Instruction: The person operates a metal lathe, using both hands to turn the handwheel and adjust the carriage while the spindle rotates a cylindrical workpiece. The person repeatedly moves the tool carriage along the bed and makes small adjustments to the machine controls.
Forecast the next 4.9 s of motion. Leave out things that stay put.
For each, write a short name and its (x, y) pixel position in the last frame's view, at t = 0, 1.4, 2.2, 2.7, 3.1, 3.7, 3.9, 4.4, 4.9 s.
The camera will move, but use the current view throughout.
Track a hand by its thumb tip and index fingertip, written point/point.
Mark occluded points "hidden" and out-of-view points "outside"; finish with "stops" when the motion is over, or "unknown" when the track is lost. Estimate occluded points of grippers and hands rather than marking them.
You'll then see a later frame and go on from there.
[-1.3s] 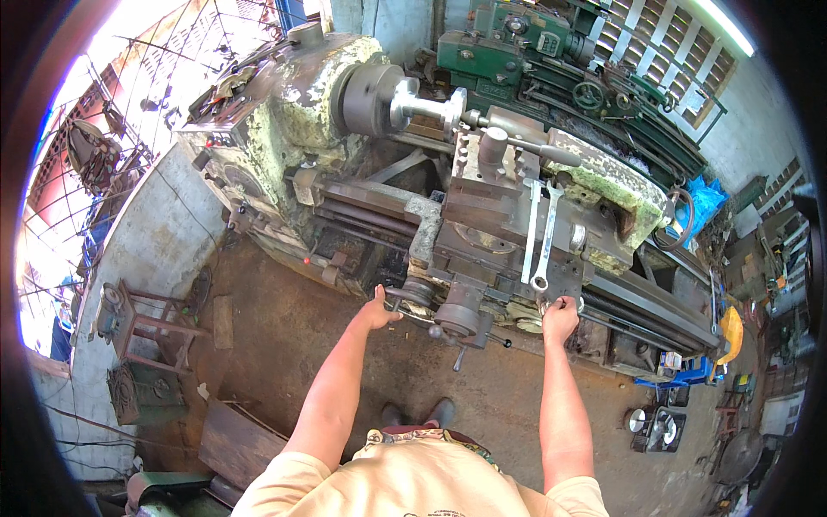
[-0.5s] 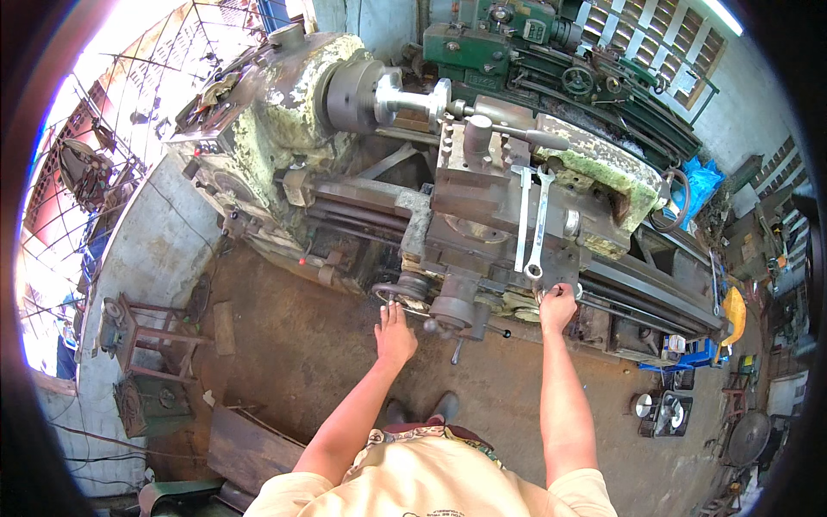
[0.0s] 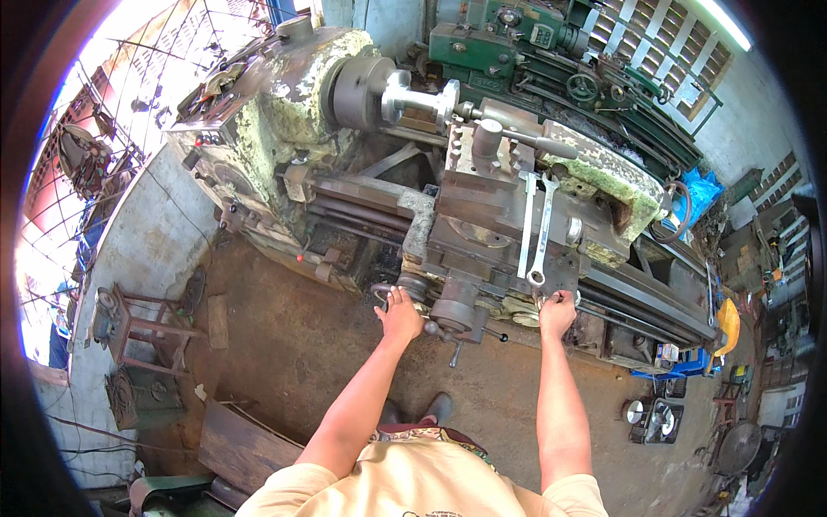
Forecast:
left hand: (413, 313)/(397, 287) (396, 320)/(394, 286) stops

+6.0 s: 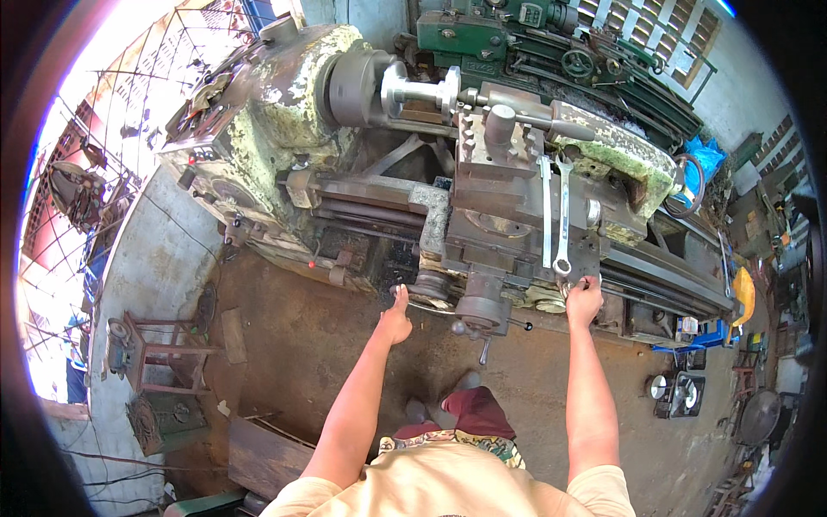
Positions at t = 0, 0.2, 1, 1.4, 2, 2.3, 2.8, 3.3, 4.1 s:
red-knobbed control lever: (571, 288) (570, 290) (566, 317) (561, 328) (564, 325) (564, 325) (564, 325) (563, 324) (570, 311)
left hand: (405, 321)/(401, 285) (405, 321)/(399, 284) (414, 298)/(394, 295) (323, 380)/(320, 377) (405, 307)/(386, 303) (418, 287)/(385, 296) (413, 288)/(382, 299) (413, 289)/(396, 297) (412, 290)/(394, 298)
right hand: (585, 280)/(585, 278) (583, 281)/(585, 280) (581, 299)/(577, 299) (551, 332)/(549, 333) (526, 328)/(522, 332) (531, 330)/(525, 330) (535, 332)/(526, 331) (569, 329)/(563, 333) (584, 303)/(583, 305)

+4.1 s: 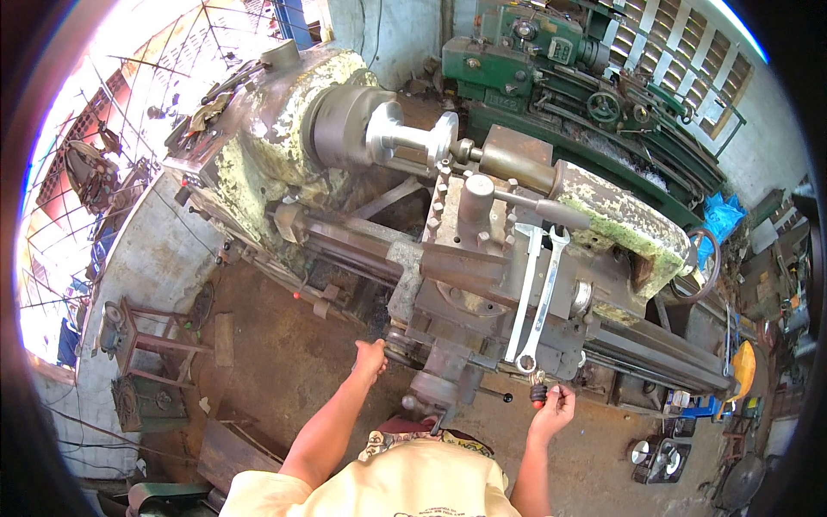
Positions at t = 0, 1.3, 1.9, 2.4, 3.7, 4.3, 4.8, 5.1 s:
left hand: (384, 343)/(367, 346) (395, 352)/(388, 356) (378, 339)/(373, 340) (390, 345)/(361, 347) (406, 361)/(359, 343) (402, 359)/(361, 342) (413, 348)/(374, 331) (417, 360)/(412, 345)
right hand: (556, 388)/(555, 389) (439, 397)/(466, 385) (432, 392)/(464, 379) (469, 400)/(436, 381) (507, 395)/(502, 397) (554, 393)/(549, 400) (551, 348)/(559, 349) (547, 339)/(555, 336)

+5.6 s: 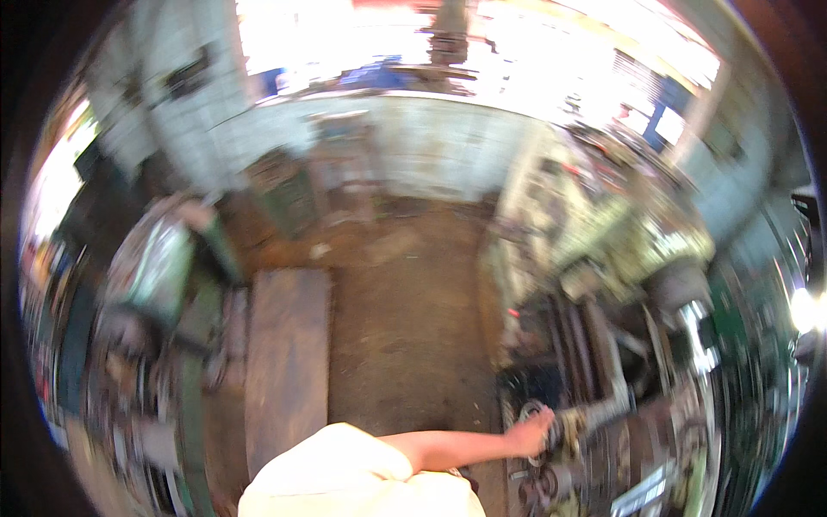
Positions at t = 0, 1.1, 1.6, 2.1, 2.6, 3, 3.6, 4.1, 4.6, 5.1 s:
left hand: (540, 445)/(550, 413) (365, 424)/(362, 425) (394, 445)/(391, 434) (340, 454)/(332, 456) (358, 446)/(354, 440) (351, 442)/(349, 438) (365, 431)/(362, 426) (373, 425)/(370, 418) (377, 429)/(374, 421) (376, 438)/(374, 430)

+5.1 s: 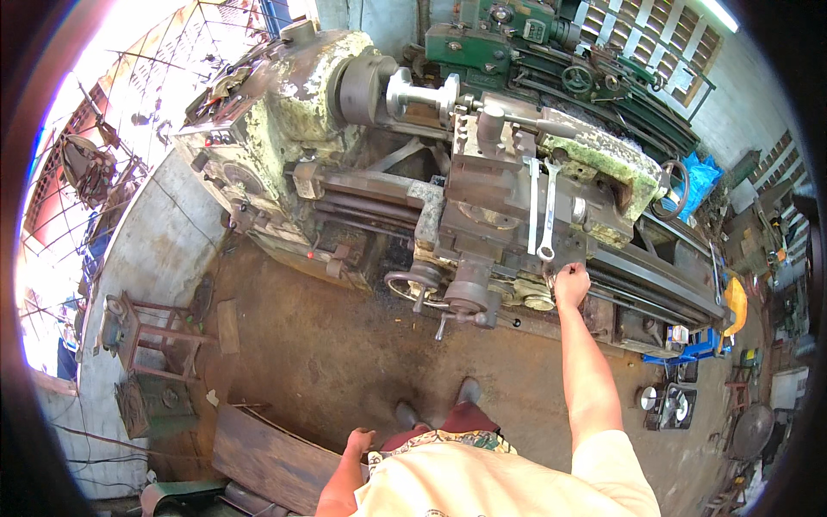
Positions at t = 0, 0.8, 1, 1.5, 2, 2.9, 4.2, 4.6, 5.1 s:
left hand: (375, 431)/(370, 429) (402, 408)/(392, 401) (398, 412)/(388, 407) (392, 434)/(382, 433) (418, 376)/(409, 369) (474, 307)/(437, 289) (484, 311)/(444, 288) (489, 315)/(454, 279) (506, 336)/(493, 306)
right hand: (569, 266)/(570, 266) (561, 266)/(560, 268) (559, 265)/(559, 267) (557, 267)/(559, 268) (556, 267)/(557, 269) (549, 270)/(551, 271) (560, 271)/(563, 273) stops

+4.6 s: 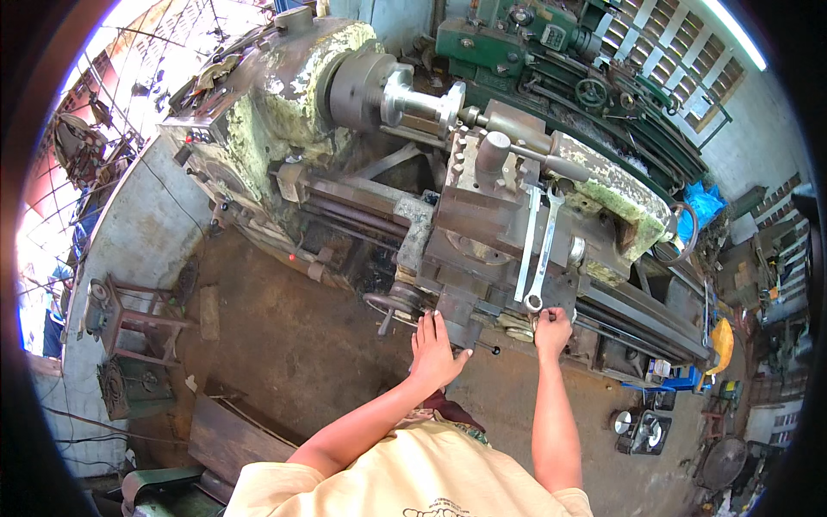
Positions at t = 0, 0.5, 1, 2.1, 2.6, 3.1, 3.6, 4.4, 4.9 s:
left hand: (467, 352)/(434, 311) (480, 382)/(470, 349) (262, 368)/(258, 362) (396, 466)/(389, 464) (385, 471)/(381, 475) (376, 413)/(369, 409) (371, 422)/(369, 424) (339, 296)/(324, 289) (356, 338)/(329, 333)

